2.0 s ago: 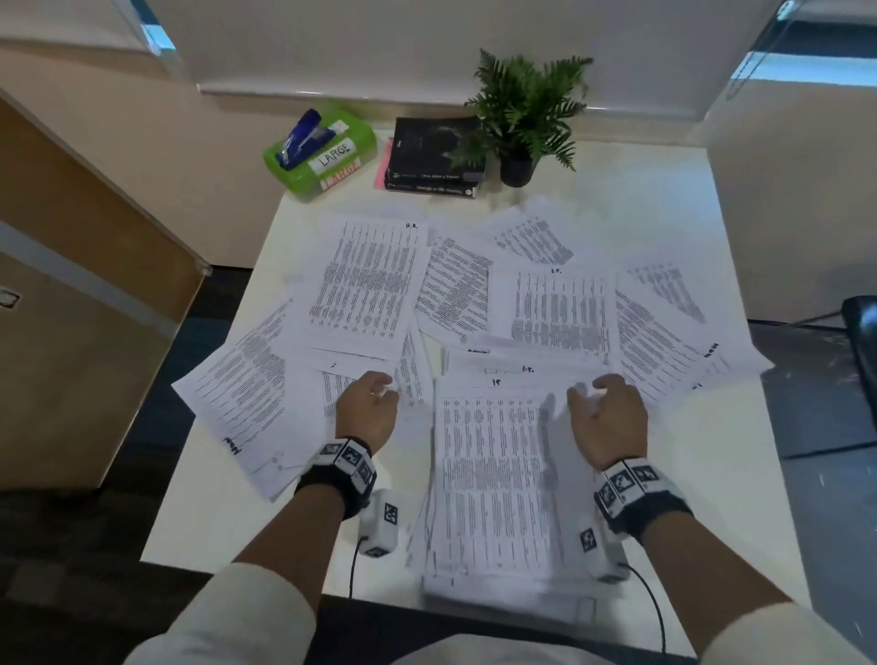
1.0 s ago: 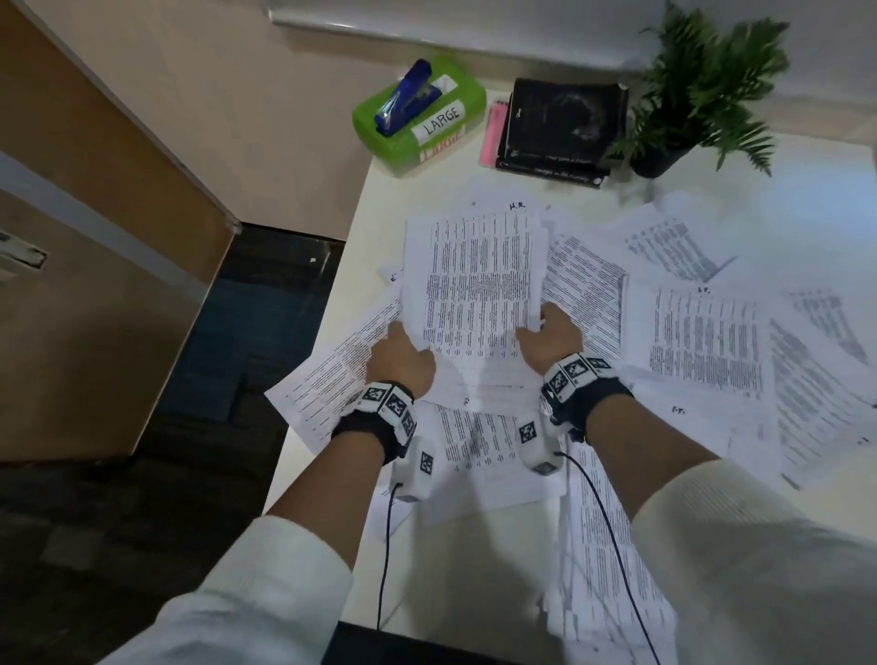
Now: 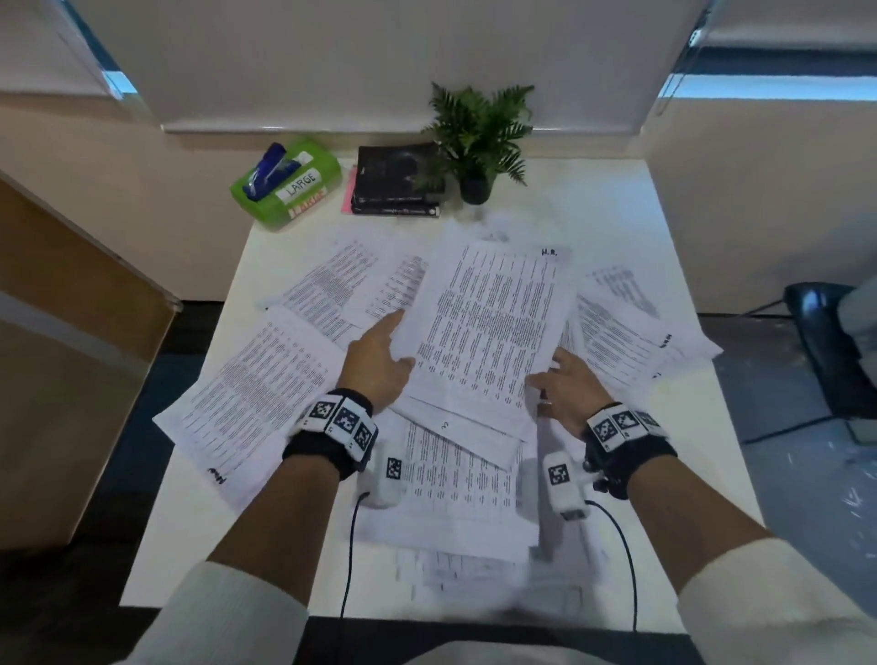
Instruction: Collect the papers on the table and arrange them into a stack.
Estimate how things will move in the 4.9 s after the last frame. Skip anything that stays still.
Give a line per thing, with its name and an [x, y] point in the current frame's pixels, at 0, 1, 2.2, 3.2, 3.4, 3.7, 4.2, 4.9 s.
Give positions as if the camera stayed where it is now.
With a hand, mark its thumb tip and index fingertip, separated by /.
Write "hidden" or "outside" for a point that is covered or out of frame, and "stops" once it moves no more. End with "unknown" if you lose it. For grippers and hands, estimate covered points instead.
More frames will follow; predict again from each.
printed sheets marked H.R.: [482, 329] [497, 466] [480, 431] hidden hidden hidden hidden hidden
printed sheets with bold handwritten label: [251, 400] [251, 400] [262, 348] [512, 448] [518, 453] [519, 480] stops
printed sheets marked I.T.: [521, 317] [521, 317] [521, 317] [521, 317] [521, 317] [521, 317] [524, 312] [571, 240]
left hand: [408, 355]/[396, 306] [415, 388]/[403, 377] [197, 396]/[141, 346] [457, 383]/[484, 377] [469, 372]/[504, 363] [485, 374]/[515, 377] [496, 320]/[459, 292] [498, 266]/[481, 235]
right hand: [526, 380]/[519, 357] [553, 434]/[567, 436] [359, 345]/[379, 339] [578, 457]/[602, 466] [601, 396]/[628, 425] [592, 344]/[604, 351] [561, 335]/[579, 341] [599, 286]/[603, 275]

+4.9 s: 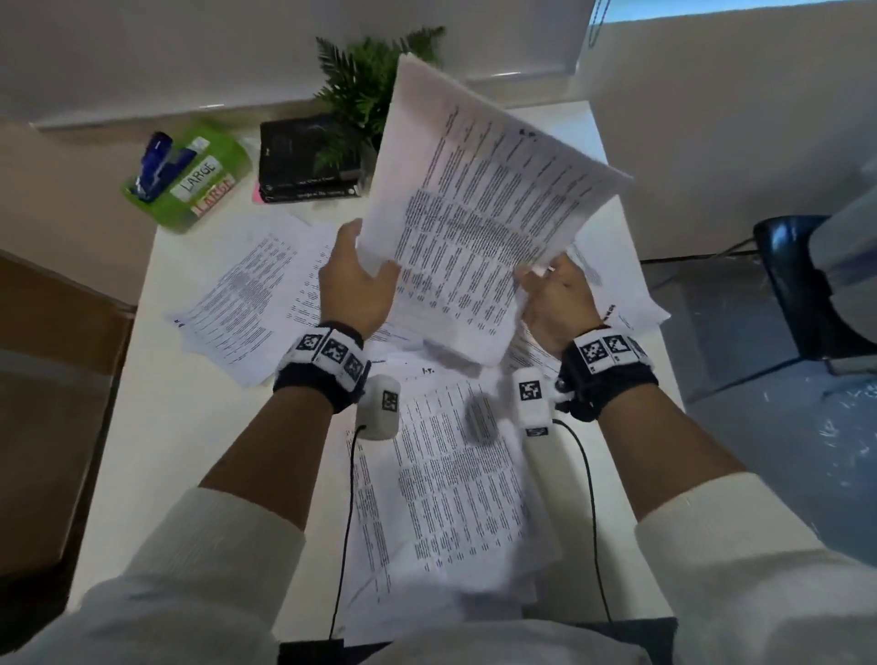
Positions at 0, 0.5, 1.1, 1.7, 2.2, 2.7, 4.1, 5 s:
printed sheets marked I.T.: [480, 219] [419, 425] [429, 429] [429, 429] [429, 429] hidden hidden hidden
printed sheets with handwritten heading: [614, 291] [614, 291] [614, 291] [520, 323] [605, 232] [440, 475] [383, 514] hidden
printed sheet with table: [567, 260] [567, 260] [567, 260] [567, 260] [567, 260] [567, 260] [436, 335] [472, 482]
fanned bunch of printed sheets: [244, 299] [244, 299] [244, 299] [244, 299] [244, 299] [244, 299] [244, 299] [221, 302]
left hand: [395, 262]/[374, 226] [364, 499]/[357, 496] [375, 494]/[357, 478] [378, 491]/[354, 475] [398, 327]/[384, 281] [384, 416]/[370, 378] [294, 285]/[293, 264] [224, 353]/[194, 346]
right hand: [516, 270]/[518, 256] [555, 319]/[584, 286] [561, 338]/[624, 309] [560, 350]/[569, 359] [666, 302]/[664, 281] [464, 369]/[472, 379] [496, 323]/[522, 255] [405, 292]/[445, 261]

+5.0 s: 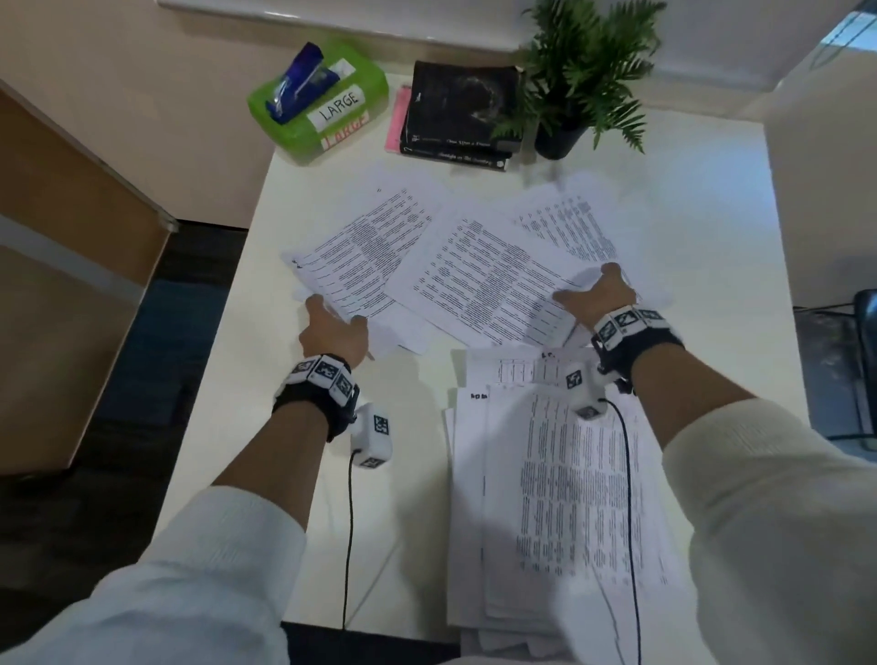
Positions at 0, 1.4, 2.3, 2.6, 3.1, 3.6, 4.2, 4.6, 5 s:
stack of printed papers: [555, 494] [555, 494] [555, 494] [555, 494] [555, 494] [545, 495] [510, 478] [465, 463] [469, 459]
printed sheet with table: [486, 281] [568, 455] [551, 504] [558, 552] hidden hidden hidden hidden hidden
fanned bunch of printed sheets: [363, 261] [349, 244] [419, 308] [510, 368] [545, 511] [538, 518] [504, 492] [456, 470] [466, 473]
printed sheets marked I.T.: [575, 230] [575, 230] [575, 230] [575, 230] [575, 230] [575, 230] [575, 230] [575, 230] [598, 266]
left hand: [357, 318]/[319, 301] [367, 379]/[333, 349] [412, 438]/[391, 399] [502, 481]/[490, 441] [470, 421]/[454, 421] [512, 436]/[474, 391] [474, 433]/[429, 404] [425, 420]/[368, 388] [429, 433]/[372, 389]
right hand: [560, 295]/[606, 270] [654, 438]/[634, 411] [555, 383]/[555, 356] [646, 375]/[599, 381] [620, 471]/[626, 442] [599, 472]/[641, 454] [566, 466]/[602, 444] [589, 346]/[609, 332] [585, 329]/[585, 330]

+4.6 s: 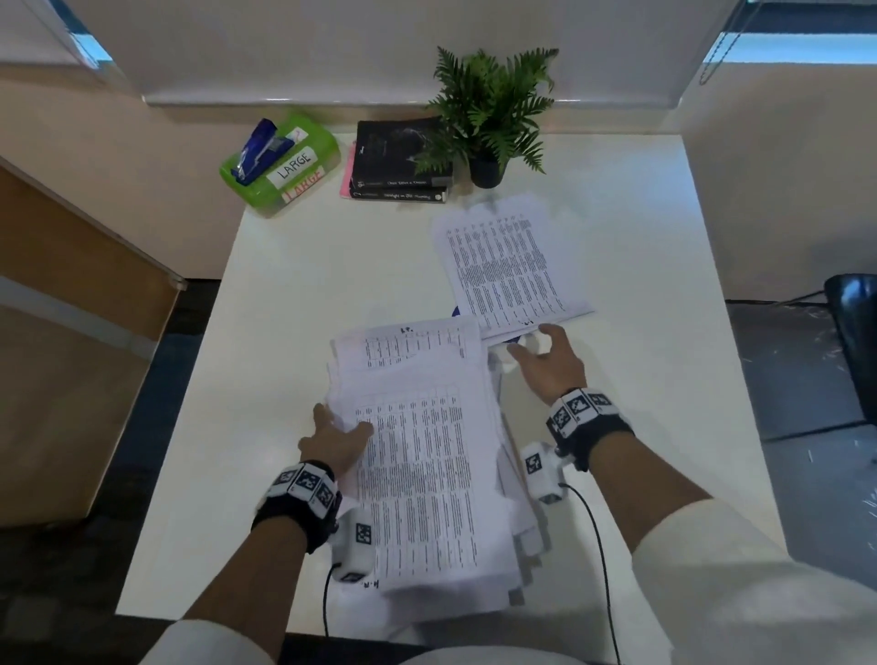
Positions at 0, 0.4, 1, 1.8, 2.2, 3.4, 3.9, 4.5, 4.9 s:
stack of printed papers: [422, 469] [414, 465] [430, 497] [400, 476] [413, 466] [435, 485] [427, 475] [409, 455] [405, 444]
printed sheets marked I.T.: [507, 269] [519, 275] [472, 471] [426, 460] [431, 456] [441, 467] [437, 453] [428, 439] [422, 430]
left hand: [371, 427]/[324, 403] [374, 438]/[326, 403] [319, 435]/[333, 452] [380, 445]/[338, 445] [390, 446]/[346, 449] [388, 475]/[350, 461] [393, 461]/[353, 449] [370, 399]/[356, 416] [363, 388]/[352, 400]
right hand: [509, 345]/[535, 332] [515, 332]/[515, 334] [553, 437]/[531, 399] [453, 442]/[519, 418] [463, 455]/[516, 434] [532, 504]/[513, 508] [503, 437]/[504, 455] [490, 377]/[491, 387] [477, 381]/[493, 383]

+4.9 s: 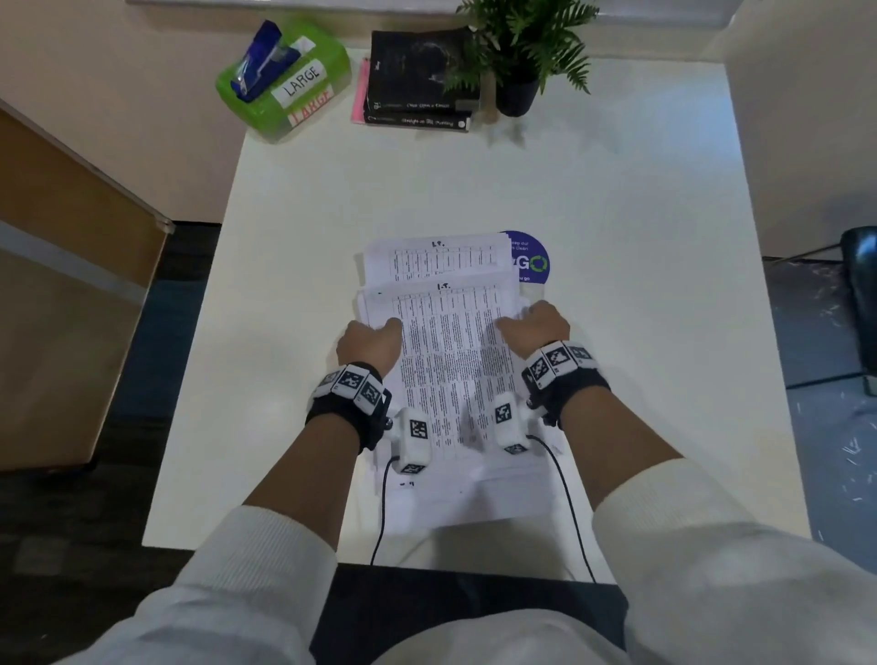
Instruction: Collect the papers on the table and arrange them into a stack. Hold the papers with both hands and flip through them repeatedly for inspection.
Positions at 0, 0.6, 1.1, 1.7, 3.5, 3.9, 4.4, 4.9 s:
stack of printed papers: [452, 373] [450, 373] [462, 382] [475, 393] [568, 303] [631, 278] [585, 301] [580, 311]
printed sheets marked I.T.: [452, 367] [453, 368] [462, 377] [478, 390] hidden hidden hidden hidden
left hand: [389, 324]/[376, 337] [414, 333]/[360, 331] [436, 353]/[375, 351] [433, 366]/[415, 353] [503, 264]/[501, 244] [525, 287]/[500, 245] [505, 298]/[467, 247] [506, 271]/[491, 250]
right hand: [506, 320]/[521, 322] [486, 334]/[521, 322] [493, 363]/[523, 352] [509, 380]/[543, 381] [635, 321]/[639, 302] [704, 300]/[700, 274] [655, 313]/[663, 301] [663, 280]/[661, 264]

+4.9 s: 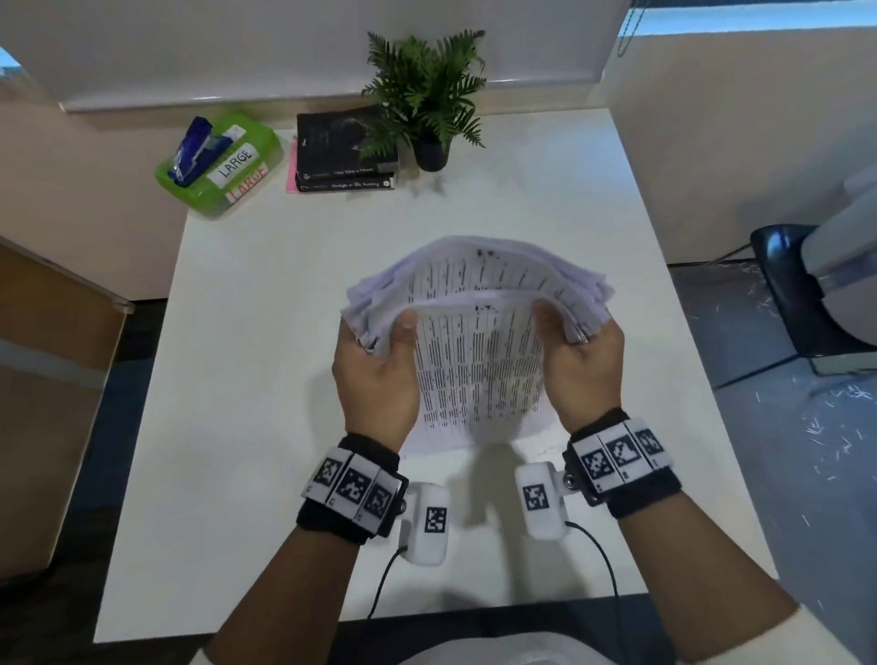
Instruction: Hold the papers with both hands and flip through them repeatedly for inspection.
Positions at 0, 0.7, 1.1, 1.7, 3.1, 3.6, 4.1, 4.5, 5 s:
stack of printed papers: [477, 336] [478, 329] [470, 400] [475, 352] [506, 287] [454, 412] [430, 406] [420, 399] [470, 278]
left hand: [404, 310]/[388, 294] [427, 342]/[407, 324] [431, 396]/[396, 364] [391, 355]/[385, 345] [494, 303]/[459, 160] [391, 387]/[359, 376] [391, 393]/[345, 386] [366, 387]/[355, 358] [372, 309]/[357, 273]
right hand: [541, 300]/[542, 287] [516, 343]/[526, 316] [530, 382]/[534, 364] [532, 372]/[544, 359] [506, 251]/[547, 216] [522, 387]/[575, 382] [476, 393]/[522, 408] [471, 398]/[508, 393] [537, 312]/[543, 298]

